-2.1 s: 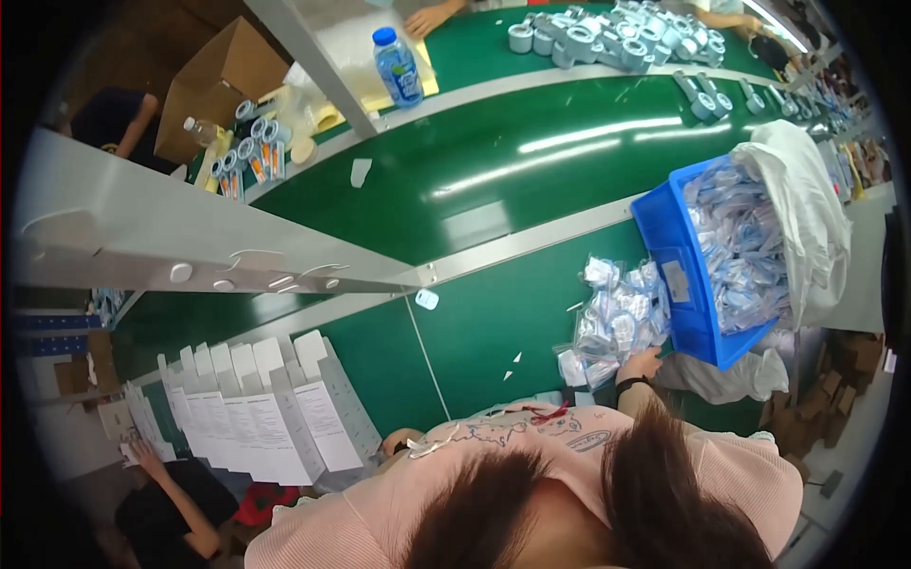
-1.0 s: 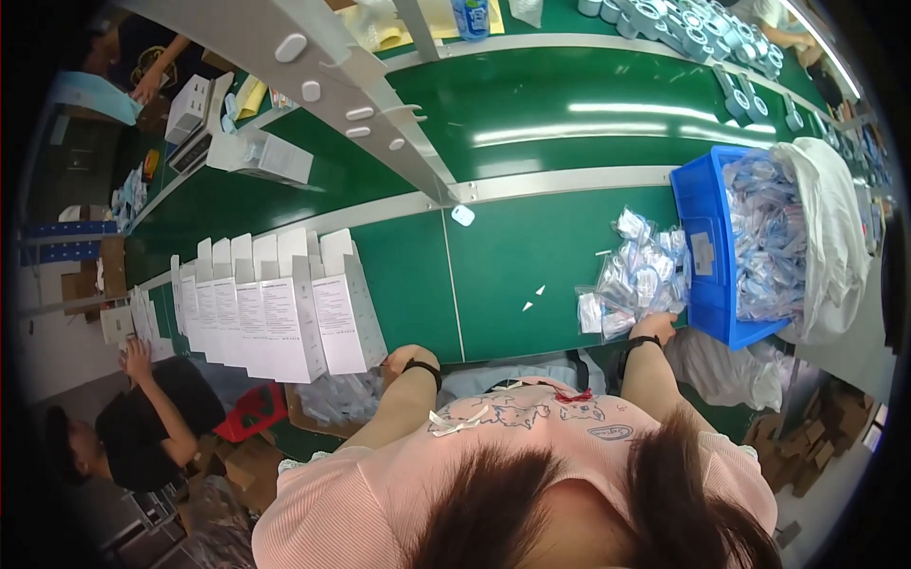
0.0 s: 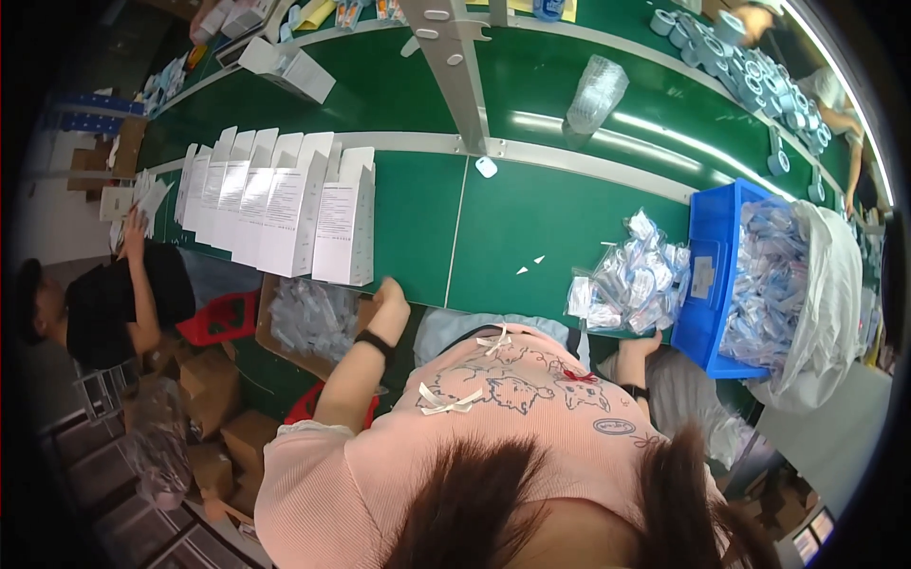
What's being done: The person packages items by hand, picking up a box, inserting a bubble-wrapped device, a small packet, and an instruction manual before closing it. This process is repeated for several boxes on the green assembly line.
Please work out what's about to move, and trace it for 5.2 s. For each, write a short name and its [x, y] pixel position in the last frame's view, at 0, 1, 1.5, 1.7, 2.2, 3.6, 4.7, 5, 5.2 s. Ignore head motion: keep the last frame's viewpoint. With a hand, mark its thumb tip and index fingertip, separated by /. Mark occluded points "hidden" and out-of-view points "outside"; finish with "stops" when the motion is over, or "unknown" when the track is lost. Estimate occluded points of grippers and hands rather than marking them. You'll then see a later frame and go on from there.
white product box: [344, 228] [458, 238] [457, 258] [468, 239] [537, 254] [537, 282] [501, 207] [502, 207] [493, 199]
bubble-wrapped device: [596, 94] [560, 90] [552, 100] [600, 110] [602, 198] [648, 253] [507, 214] [509, 205] hidden
small clear accessory packet: hidden hidden hidden hidden hidden hidden [641, 220] [557, 220] [504, 215]
left hand: [375, 297]/[365, 298] [460, 273]/[463, 227] [467, 255]/[454, 210] [477, 243]/[463, 179] [537, 257]/[512, 198] [533, 291]/[535, 228] [505, 242]/[495, 217] [489, 210]/[479, 208] [485, 205]/[476, 200]
right hand: [664, 328]/[646, 316] [582, 75]/[604, 67] [596, 66]/[592, 64] [654, 93]/[647, 82] [695, 150]/[680, 159] [766, 219]/[743, 227] [636, 219]/[646, 203] [575, 222]/[590, 207] [520, 252]/[511, 236]

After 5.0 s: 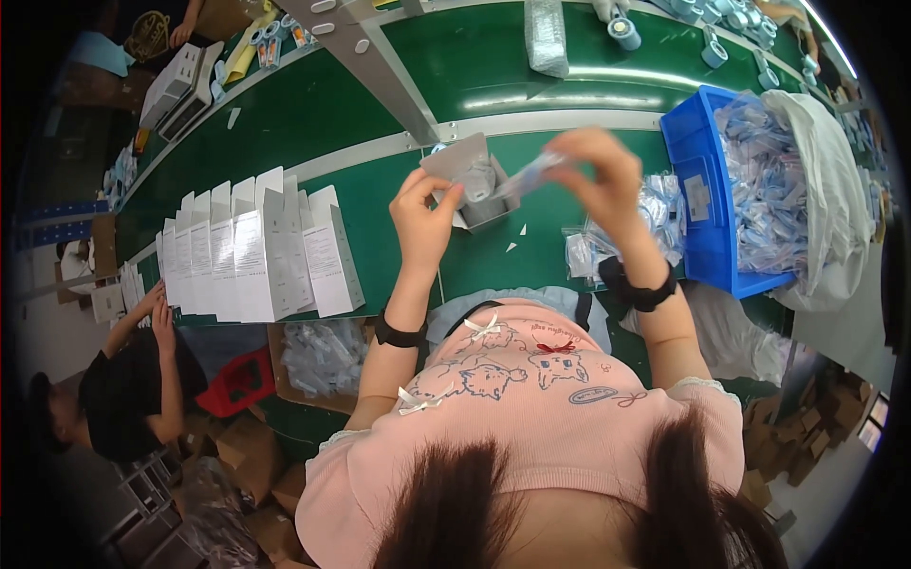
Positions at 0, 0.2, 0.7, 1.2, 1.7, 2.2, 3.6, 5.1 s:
white product box: [473, 186] [462, 182] [507, 155] [425, 18] hidden hidden [325, 66] hidden
white product box: [332, 259] [332, 259] [329, 252] [422, 226] [439, 242] [479, 204] [482, 192] [464, 43]
white product box: [266, 256] [266, 256] [266, 256] [266, 256] [266, 256] [266, 256] [266, 256] [435, 240]
bubble-wrapped device: [545, 37] [545, 37] [545, 37] [545, 37] [478, 38] [588, 83] [480, 189] hidden
small clear accessory packet: [528, 176] [476, 192] hidden hidden hidden hidden hidden hidden
small clear accessory packet: hidden hidden hidden hidden hidden hidden [586, 188] [462, 35]
left hand: [459, 192]/[448, 193] [454, 188]/[442, 186] [349, 255]/[320, 226] [446, 231]/[407, 195] [443, 235]/[406, 199] [489, 228]/[464, 165] [466, 191]/[452, 195] [439, 234]/[396, 198]
right hand: [549, 174]/[557, 151] [504, 227]/[490, 212] [517, 168]/[516, 111] [413, 31]/outside [484, 44]/[512, 15] [617, 54]/[628, 29] [604, 188]/[618, 168] [473, 63]/[493, 5]

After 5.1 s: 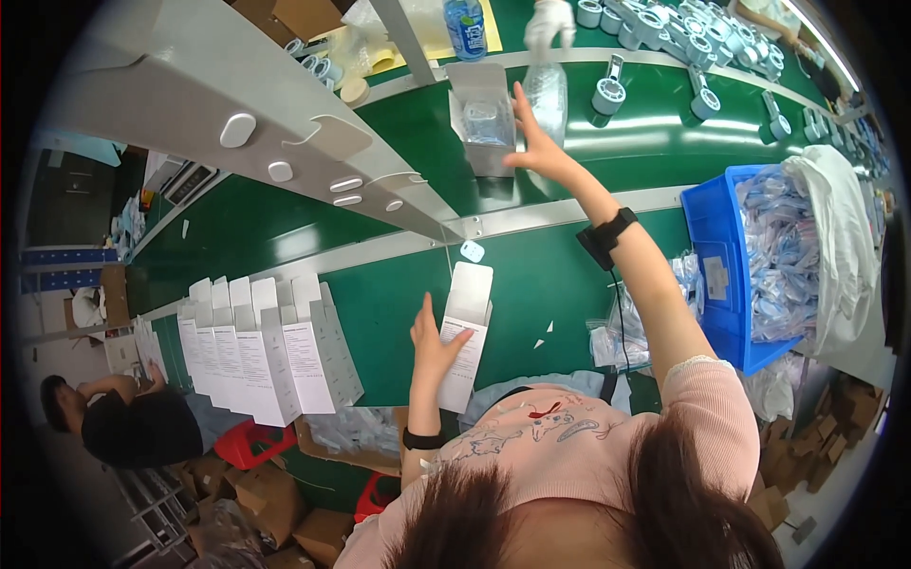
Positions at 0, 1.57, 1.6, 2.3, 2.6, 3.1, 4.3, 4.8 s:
white product box: [485, 128] [274, 205] stops
white product box: [464, 339] [522, 300] [511, 296] [510, 300] [499, 311] [507, 302] [519, 257] [475, 100]
bubble-wrapped device: [547, 102] [516, 286] [507, 281] [509, 278] hidden hidden hidden hidden
small clear accessory packet: hidden hidden hidden [611, 331] [504, 341] [512, 318] [523, 267] [472, 75]
left hand: [467, 331]/[422, 296] [532, 339]/[482, 304] [533, 339]/[480, 304] [505, 315]/[494, 308] [500, 302]/[487, 296] [499, 302]/[487, 300] [464, 290]/[447, 273] [429, 304]/[417, 293]
right hand: [496, 155]/[515, 86] [622, 280]/[615, 252] [638, 271]/[636, 238] [632, 311]/[642, 304] [538, 338]/[535, 333] [523, 352]/[529, 335] [534, 306]/[538, 247] [475, 100]/[483, 56]

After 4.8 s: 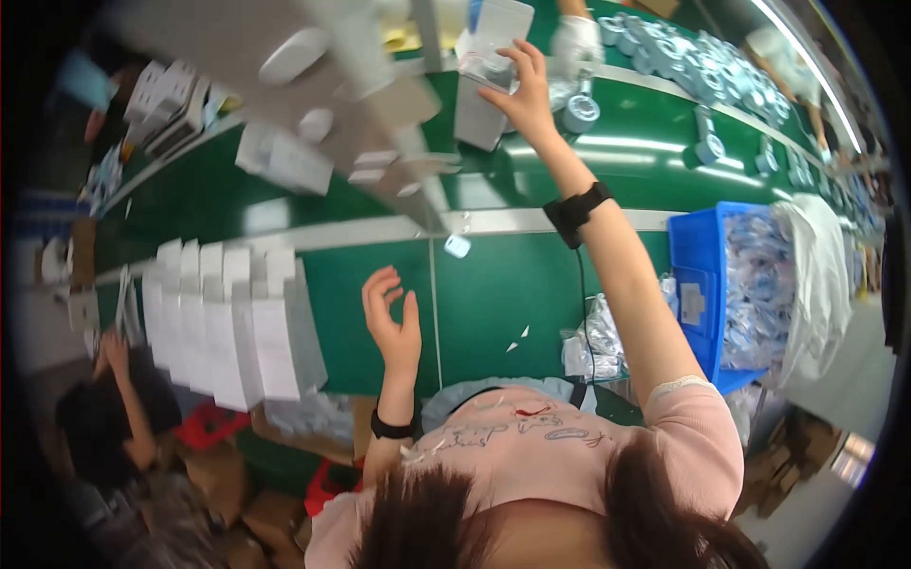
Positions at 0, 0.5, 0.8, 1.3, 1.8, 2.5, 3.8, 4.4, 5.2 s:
white product box: [485, 92] [460, 122] [460, 122] [460, 122] hidden hidden hidden hidden hidden
white product box: [232, 341] [232, 341] [235, 344] [224, 338] [445, 349] [525, 358] [491, 333] [479, 363] [379, 443]
bubble-wrapped device: hidden [509, 100] [508, 103] [512, 101] [624, 252] [580, 256] [483, 287] hidden hidden
small clear accessory packet: hidden hidden hidden hidden hidden hidden [611, 282] [471, 305] hidden
left hand: [409, 292]/[398, 280] [287, 325]/[244, 307] [285, 339]/[237, 311] [252, 343]/[207, 314] [468, 365]/[431, 314] [518, 347]/[499, 292] [469, 298]/[456, 292] [458, 311]/[418, 273] [196, 309]/[214, 235]
right hand: [484, 92]/[502, 50] [500, 98]/[507, 65] [509, 74]/[526, 69] [527, 77]/[555, 69] [671, 226]/[654, 203] [646, 239]/[633, 221] [620, 277]/[640, 275] [529, 317]/[524, 303] [545, 320]/[543, 272]

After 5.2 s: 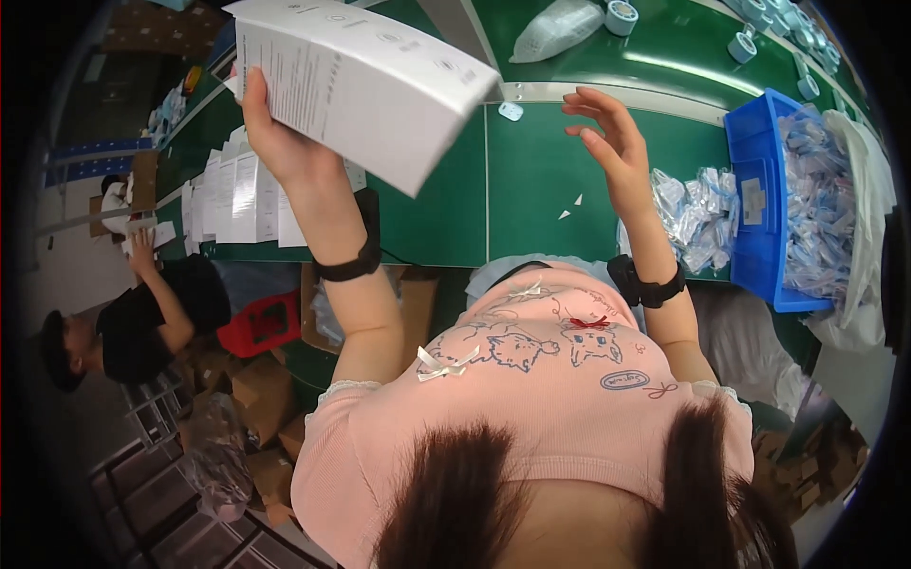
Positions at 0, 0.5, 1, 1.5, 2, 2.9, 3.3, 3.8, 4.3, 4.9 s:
white product box: [363, 92] [347, 39] [333, 16] [319, 48] stops
white product box: [295, 197] [295, 197] [295, 197] [298, 183] [454, 182] [548, 187] [548, 164] [488, 122] [487, 125] [474, 125]
bubble-wrapped device: [558, 31] [558, 31] [558, 31] [548, 20] [575, 35] [609, 92] [594, 122] [485, 138] [488, 128] hidden
small clear accessory packet: hidden hidden hidden hidden hidden hidden hidden [663, 195] [571, 136] [486, 145]
left hand: [247, 79]/[275, 43] [338, 56]/[276, 76] [383, 34]/[324, 39] [354, 175]/[325, 144] [488, 208]/[474, 161] [554, 203]/[519, 130] [568, 203]/[520, 146] [511, 163]/[453, 130] [476, 135]/[465, 133] [471, 132]/[459, 130]
right hand: [583, 134]/[578, 90] [586, 140]/[578, 113] [603, 96]/[598, 79] [507, 16]/[525, 1] [586, 25]/[599, 0] [707, 68]/[691, 36] [649, 75]/[634, 51] [661, 194]/[666, 171] [578, 134]/[585, 113] [518, 166]/[513, 156]

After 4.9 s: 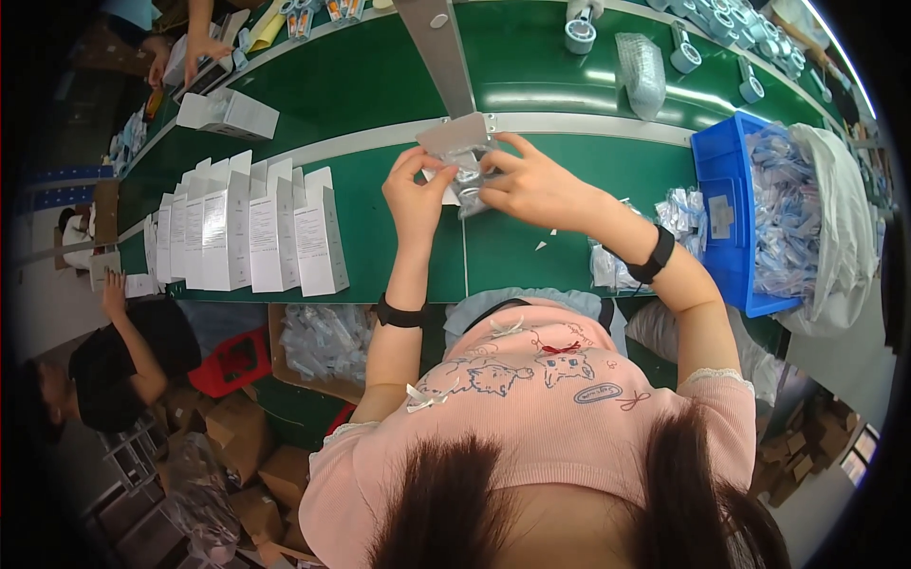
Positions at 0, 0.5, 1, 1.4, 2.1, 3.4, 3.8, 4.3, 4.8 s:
white product box: [461, 168] [435, 161] [344, 39] [320, 42] [320, 42] [320, 42] hidden hidden hidden
white product box: [320, 242] [320, 242] [320, 242] [321, 242] [448, 251] [530, 224] [460, 174] [472, 176] [472, 179]
bubble-wrapped device: [642, 74] [642, 74] [602, 61] [600, 75] [636, 149] [625, 190] [474, 173] [493, 177] hidden
small clear accessory packet: [468, 185] [443, 166] hidden hidden hidden hidden hidden hidden hidden
small clear accessory packet: hidden hidden hidden hidden hidden hidden [673, 205] [607, 181] [483, 188]
left hand: [451, 170]/[439, 169] [425, 163]/[413, 166] [315, 37]/[304, 45] [348, 214]/[306, 188] [453, 224]/[426, 192] [551, 234]/[510, 174] [488, 208]/[438, 177] [472, 185]/[460, 180] [465, 182]/[451, 178]
right hand: [501, 205]/[497, 196] [495, 185]/[482, 178] [616, 67]/[619, 50] [592, 57]/[615, 35] [696, 126]/[681, 100] [637, 172]/[636, 151] [677, 193]/[685, 177] [645, 162]/[652, 164] [515, 202]/[507, 190]

